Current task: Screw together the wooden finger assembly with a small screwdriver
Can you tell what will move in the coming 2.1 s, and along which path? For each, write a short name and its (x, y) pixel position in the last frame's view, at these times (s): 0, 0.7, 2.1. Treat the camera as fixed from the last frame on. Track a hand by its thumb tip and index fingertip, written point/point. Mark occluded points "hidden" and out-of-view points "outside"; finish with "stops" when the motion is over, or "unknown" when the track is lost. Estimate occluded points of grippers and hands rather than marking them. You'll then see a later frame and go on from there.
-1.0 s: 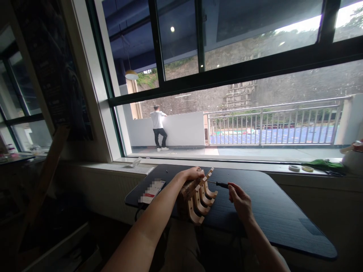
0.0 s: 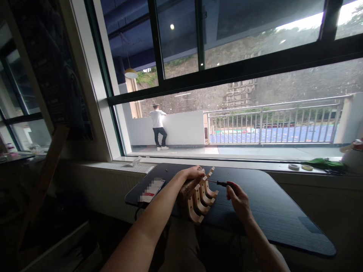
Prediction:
small black and red screwdriver: (222, 184) (221, 186) (222, 192)
left hand: (205, 176)/(203, 174) (205, 175)/(203, 173) (212, 172)/(207, 179)
right hand: (227, 186)/(227, 182) (227, 186)/(224, 186) (222, 194)/(221, 190)

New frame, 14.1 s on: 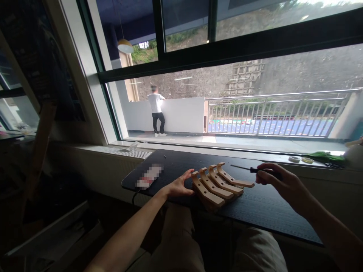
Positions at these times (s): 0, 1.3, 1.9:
wooden finger assembly: (217, 187) (228, 191) (228, 191)
small black and red screwdriver: (255, 170) (237, 183) (234, 185)
left hand: (193, 195)/(196, 170) (220, 203)/(219, 191) (216, 200)/(214, 194)
right hand: (259, 174)/(256, 171) (242, 183)/(235, 185) (239, 184)/(232, 187)

